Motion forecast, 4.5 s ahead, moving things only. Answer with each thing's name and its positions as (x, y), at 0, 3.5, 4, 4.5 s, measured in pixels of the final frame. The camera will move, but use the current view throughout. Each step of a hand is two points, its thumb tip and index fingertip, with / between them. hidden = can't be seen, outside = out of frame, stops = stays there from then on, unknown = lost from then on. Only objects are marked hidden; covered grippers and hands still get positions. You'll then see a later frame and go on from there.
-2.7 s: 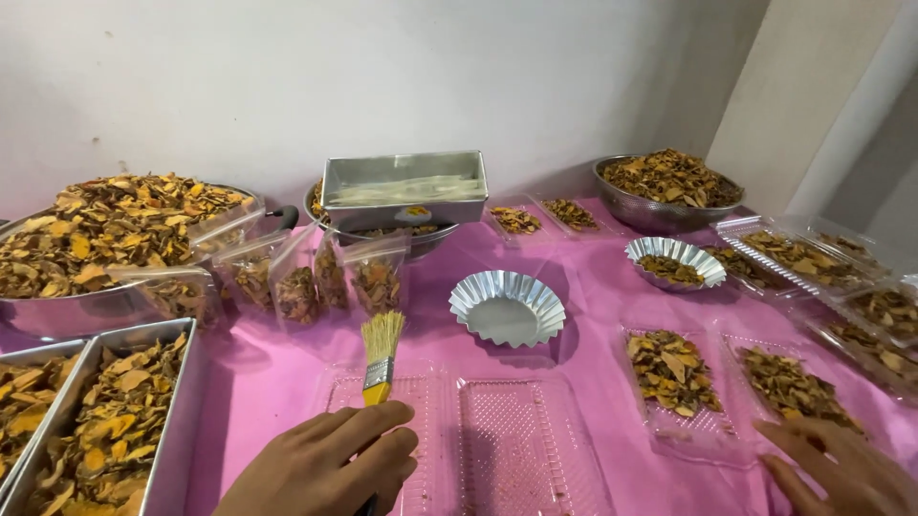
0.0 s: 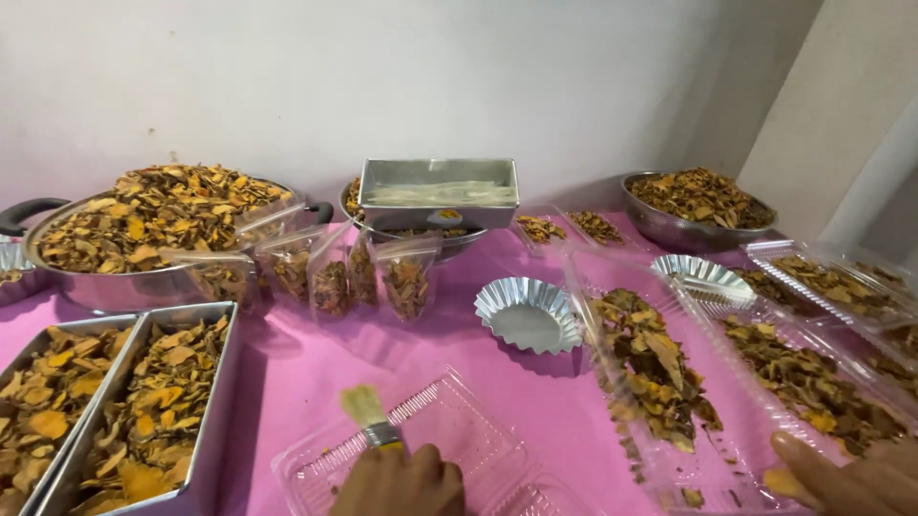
yellow-handled paintbrush: (384, 444) hidden hidden (434, 411)
empty clear plastic clamshell: (430, 473) outside stops
clear clamshell of dried slices: (724, 376) (472, 454) stops
right hand: outside/(784, 435) (603, 329)/(603, 323) (602, 332)/(600, 327) (589, 339)/(589, 331)

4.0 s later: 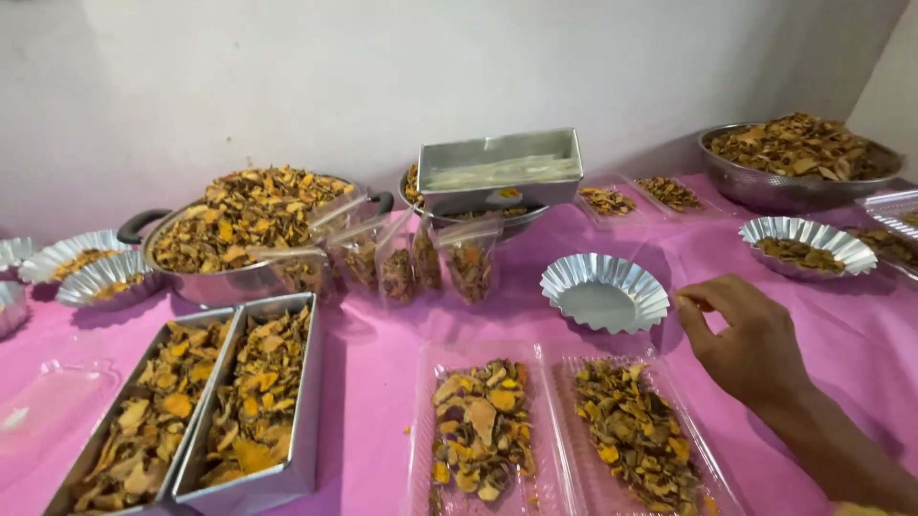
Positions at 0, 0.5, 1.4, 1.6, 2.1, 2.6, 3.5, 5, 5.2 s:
yellow-handled paintbrush: hidden (508, 387) (423, 355) (444, 359) (448, 384) (445, 380) (443, 383) (439, 423) (451, 412)
right hand: (684, 304)/(681, 298) (670, 312)/(669, 303) (676, 307)/(672, 299) (675, 312)/(671, 305) (654, 324)/(646, 311) (485, 431)/(511, 423) (476, 418)/(495, 423) (543, 347)/(534, 355) (548, 354)/(538, 360)

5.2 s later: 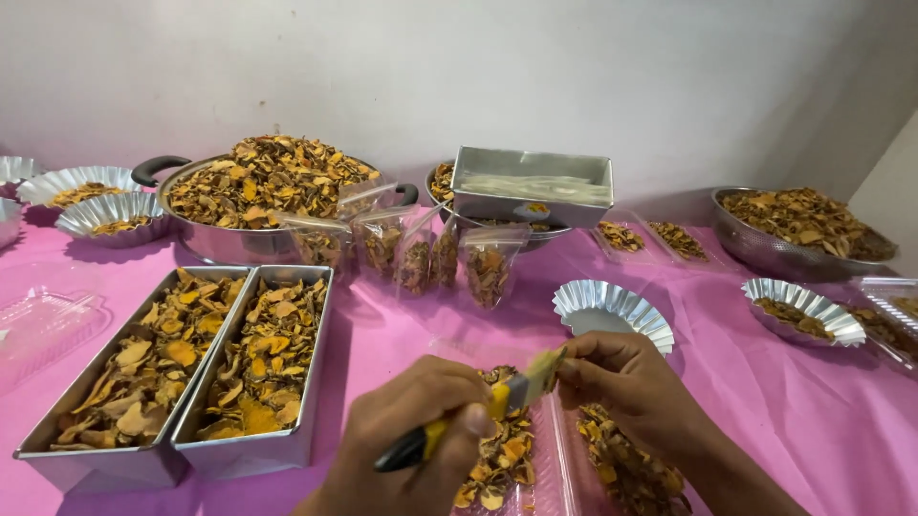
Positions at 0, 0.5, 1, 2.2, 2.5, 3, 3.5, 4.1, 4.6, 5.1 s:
yellow-handled paintbrush: (488, 404) (494, 404) (491, 407) (463, 381) (459, 385) (455, 391) (484, 406) (483, 411) (455, 388) (456, 390)
dried turmeric slice: (552, 360) (555, 350) (557, 347) (537, 324) stops
dried turmeric slice: hidden hidden hidden hidden (512, 389) (524, 384) (541, 365) (532, 358) (526, 376) (536, 388)
left hand: (478, 414)/(489, 412) (489, 427)/(488, 421) (472, 413)/(484, 420) (467, 394)/(469, 386) (468, 399)/(470, 387) (466, 398)/(470, 395) (487, 427)/(492, 411) (487, 425)/(487, 423) (448, 385)/(457, 390) (443, 363)/(457, 383)
right hand: (563, 369)/(551, 374) (559, 373)/(535, 366) (568, 372)/(539, 359) (567, 358)/(551, 333) (514, 405)/(494, 402) (532, 377)/(534, 390) (540, 366)/(538, 373) (542, 356)/(545, 382) (541, 373)/(536, 382) (549, 412)/(534, 401)

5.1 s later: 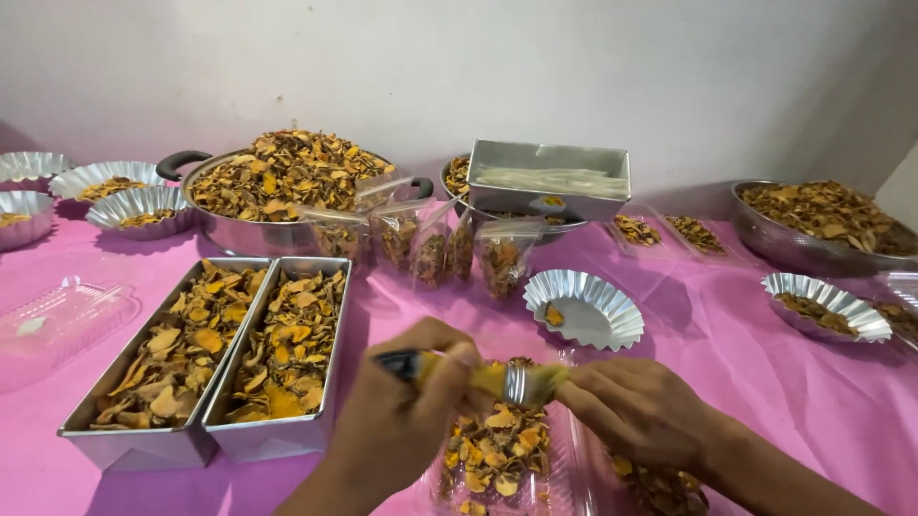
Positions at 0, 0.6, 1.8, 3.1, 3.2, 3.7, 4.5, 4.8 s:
yellow-handled paintbrush: (480, 377) (462, 368) (439, 364) (470, 396) (449, 361) (461, 361) stops
dried turmeric slice: hidden hidden (513, 352) (540, 373) (561, 365) (585, 353) (590, 331) (590, 331)
left hand: (468, 351)/(481, 371) (456, 347)/(457, 367) (447, 356)/(442, 361) (483, 370)/(480, 398) (432, 337)/(444, 360) (438, 327)/(452, 348) (469, 354)/(465, 354) (468, 356)/(462, 359)
right hand: (570, 403)/(555, 391) (594, 383)/(583, 378) (518, 348)/(518, 354) (561, 360)/(552, 363) (574, 366)/(564, 370) (594, 367)/(581, 366) (571, 313)/(570, 317) (531, 394)/(511, 399)

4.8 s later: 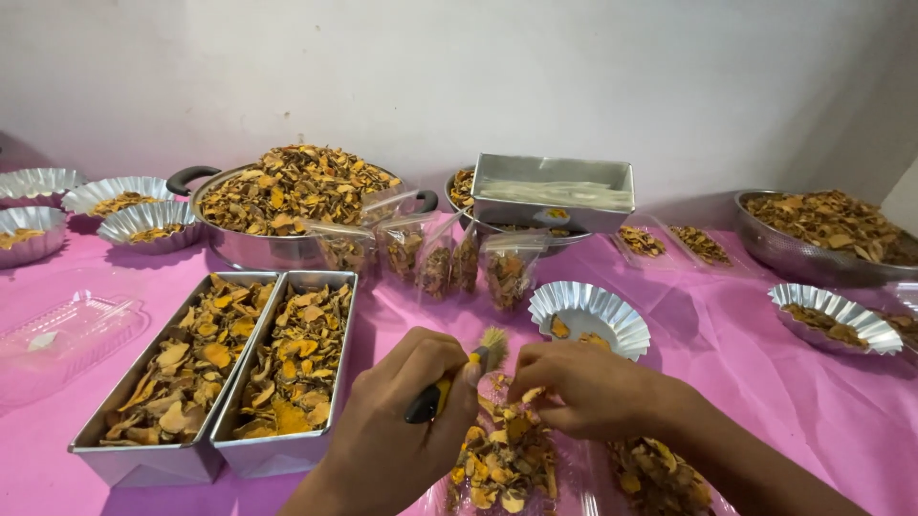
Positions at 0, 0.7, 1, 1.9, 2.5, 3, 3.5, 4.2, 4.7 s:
yellow-handled paintbrush: (459, 373) (476, 391) (490, 393) (453, 380) (455, 387) (477, 382) (459, 386) (468, 392) (466, 392)
dried turmeric slice: (532, 394) (540, 387) (552, 353) hidden hidden hidden hidden hidden hidden
dried turmeric slice: hidden hidden hidden hidden (527, 384) (548, 377) (578, 319) hidden hidden
left hand: (471, 371)/(465, 373) (471, 385)/(469, 401) (486, 384)/(482, 397) (465, 364)/(459, 373) (468, 374)/(461, 383) (473, 378)/(476, 387) (447, 364)/(459, 377) (480, 385)/(474, 389) (480, 381)/(469, 390)
right hand: (534, 407)/(514, 412) (543, 393)/(551, 398) (549, 368)/(547, 370) (554, 377)/(541, 371) (532, 391)/(539, 395) (559, 368)/(548, 372) (585, 323)/(581, 331) (567, 385)/(566, 397) (549, 375)/(564, 390)

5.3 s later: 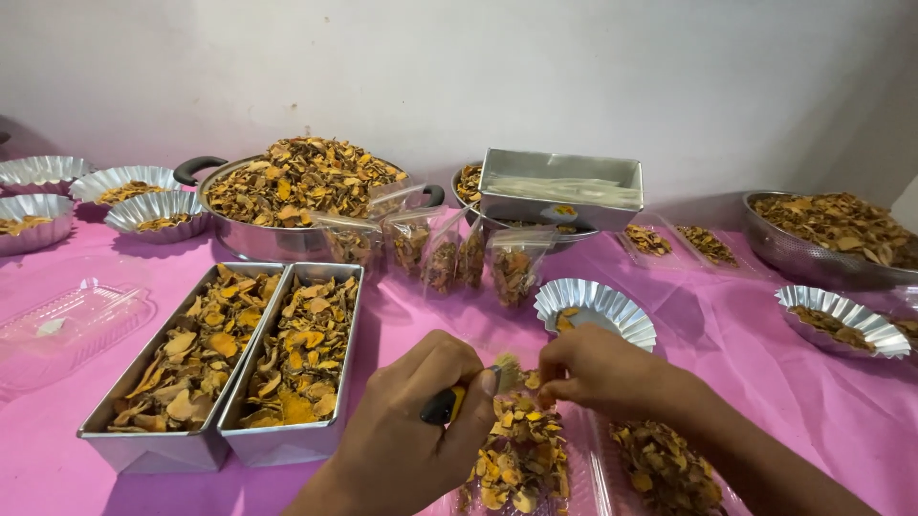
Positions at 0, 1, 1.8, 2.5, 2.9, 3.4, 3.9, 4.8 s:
yellow-handled paintbrush: (473, 387) (461, 382) (462, 373) (495, 385) (493, 403) (476, 389) (471, 368) (471, 382)
dried turmeric slice: (535, 381) (561, 388) hidden hidden hidden hidden hidden hidden
dried turmeric slice: hidden hidden hidden (553, 356) (552, 363) (572, 362) (586, 338) hidden
left hand: (485, 378)/(475, 386) (460, 349)/(459, 376) (473, 361)/(468, 372) (492, 388)/(493, 399) (490, 392)/(484, 408) (468, 358)/(474, 375) (473, 359)/(470, 367) (479, 368)/(475, 374)
right hand: (540, 401)/(547, 404) (580, 391)/(575, 406) (487, 410)/(508, 417) (548, 361)/(549, 365) (555, 358)/(553, 368) (571, 375)/(566, 384) (594, 312)/(594, 315) (538, 392)/(552, 408)

